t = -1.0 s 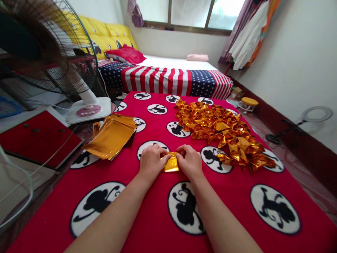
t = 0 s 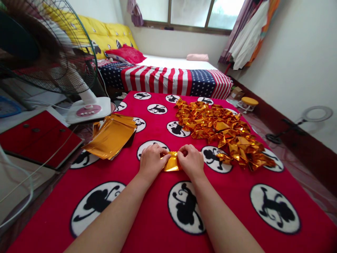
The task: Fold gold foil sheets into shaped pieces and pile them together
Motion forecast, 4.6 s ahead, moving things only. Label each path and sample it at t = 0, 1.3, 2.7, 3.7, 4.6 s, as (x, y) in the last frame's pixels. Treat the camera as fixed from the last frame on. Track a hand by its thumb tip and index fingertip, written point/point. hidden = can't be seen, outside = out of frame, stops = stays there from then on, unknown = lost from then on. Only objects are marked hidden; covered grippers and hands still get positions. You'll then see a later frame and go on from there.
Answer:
gold foil sheet with white back: (172, 162) (170, 162) (169, 153) (167, 159) (166, 165)
left hand: (169, 154)/(168, 155) (161, 154)/(167, 154) (161, 146)/(156, 147) (165, 150)/(164, 149) (168, 153)/(167, 154)
right hand: (180, 152)/(180, 154) (178, 153)/(180, 153) (179, 147)/(179, 148) (176, 150)/(179, 158) (171, 154)/(172, 157)

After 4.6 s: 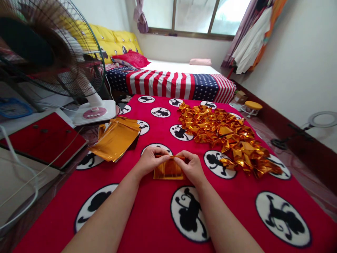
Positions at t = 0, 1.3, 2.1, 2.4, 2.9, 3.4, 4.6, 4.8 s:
gold foil sheet with white back: (169, 169) (172, 165) (171, 164) (171, 166) (170, 166) (171, 164) (172, 161) (172, 161)
left hand: (171, 157)/(171, 158) (163, 156)/(166, 141) (171, 155)/(169, 154) (172, 157)/(170, 155) (172, 158)/(171, 156) (171, 153)/(170, 154) (169, 150)/(167, 150) (169, 150)/(167, 150)
right hand: (174, 158)/(175, 161) (177, 155)/(178, 160) (177, 156)/(178, 160) (175, 157)/(178, 151) (175, 159)/(177, 150) (176, 157)/(178, 154) (182, 151)/(182, 156) (182, 151)/(183, 156)

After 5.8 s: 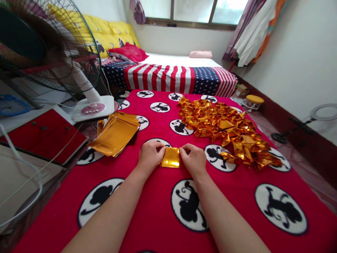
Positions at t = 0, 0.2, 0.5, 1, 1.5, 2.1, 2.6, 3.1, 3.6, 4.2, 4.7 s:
left hand: (165, 147)/(166, 148) (165, 148)/(165, 149) (165, 148)/(164, 148) (164, 149)/(168, 151) (168, 149)/(168, 151) (169, 148)/(166, 150) (169, 149)/(165, 150) (165, 148)/(162, 150) (156, 142)/(153, 146) (164, 146)/(161, 148) (166, 145)/(162, 147)
right hand: (181, 148)/(180, 152) (181, 149)/(181, 152) (182, 149)/(183, 149) (180, 148)/(178, 150) (174, 148)/(179, 148) (182, 150)/(182, 150) (174, 152)/(171, 145) (168, 166)/(180, 148) (165, 169)/(177, 150) (185, 152)/(188, 142) (189, 148)/(186, 151)

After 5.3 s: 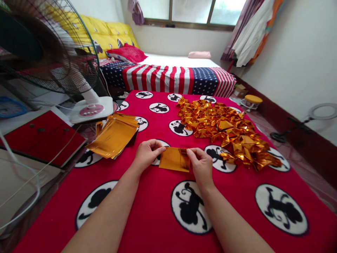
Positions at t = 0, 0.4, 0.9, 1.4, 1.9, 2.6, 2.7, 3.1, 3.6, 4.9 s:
gold foil sheet with white back: (175, 159) (175, 160) (172, 160) (172, 160) (172, 160) (171, 160) (171, 159) (172, 159) (169, 157) (171, 140)
left hand: (166, 148)/(163, 150) (167, 149)/(163, 151) (163, 150)/(161, 152) (162, 151)/(167, 154) (169, 149)/(165, 154) (170, 151)/(164, 155) (170, 150)/(164, 154) (163, 150)/(163, 151) (158, 149)/(158, 149) (163, 142)/(160, 136)
right hand: (189, 149)/(187, 154) (188, 149)/(186, 155) (184, 151)/(185, 156) (184, 151)/(180, 153) (176, 151)/(181, 151) (179, 149)/(183, 151) (178, 149)/(183, 151) (186, 150)/(185, 151) (187, 146)/(185, 151) (189, 148)/(188, 143)

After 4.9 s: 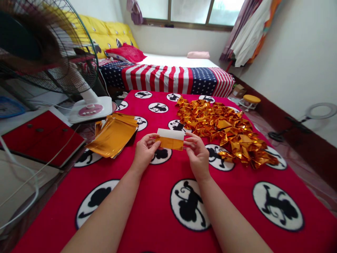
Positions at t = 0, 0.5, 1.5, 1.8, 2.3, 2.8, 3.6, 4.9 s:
gold foil sheet with white back: (170, 139) (171, 140) (173, 143) (177, 131) (171, 127) (154, 130) (168, 145) (173, 147)
left hand: (162, 141)/(159, 136) (164, 142)/(162, 139) (165, 143)/(165, 143) (164, 143)/(157, 130) (166, 140)/(166, 143) (164, 140)/(162, 141) (160, 143)/(164, 140) (166, 144)/(166, 142)
right hand: (188, 147)/(186, 142) (193, 140)/(186, 140) (192, 141)/(183, 141) (193, 142)/(189, 135) (177, 154)/(180, 135) (165, 168)/(162, 146) (179, 148)/(179, 141) (190, 143)/(189, 139)

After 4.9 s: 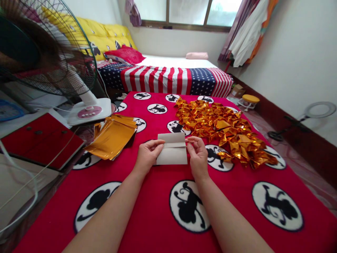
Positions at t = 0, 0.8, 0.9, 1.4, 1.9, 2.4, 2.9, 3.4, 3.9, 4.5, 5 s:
left hand: (165, 145)/(165, 143) (163, 146)/(163, 144) (160, 147)/(162, 146) (159, 163)/(167, 154) (162, 149)/(162, 152) (161, 152)/(161, 151) (160, 151)/(161, 152) (160, 150)/(161, 151) (160, 151)/(156, 142) (160, 152)/(154, 150) (163, 148)/(157, 142)
right hand: (188, 144)/(188, 140) (182, 153)/(172, 152) (182, 154)/(172, 153) (179, 156)/(173, 154) (179, 149)/(179, 153) (178, 151)/(179, 154) (179, 149)/(180, 153) (180, 148)/(180, 153) (179, 148)/(181, 151) (178, 148)/(178, 150) (178, 143)/(179, 143)

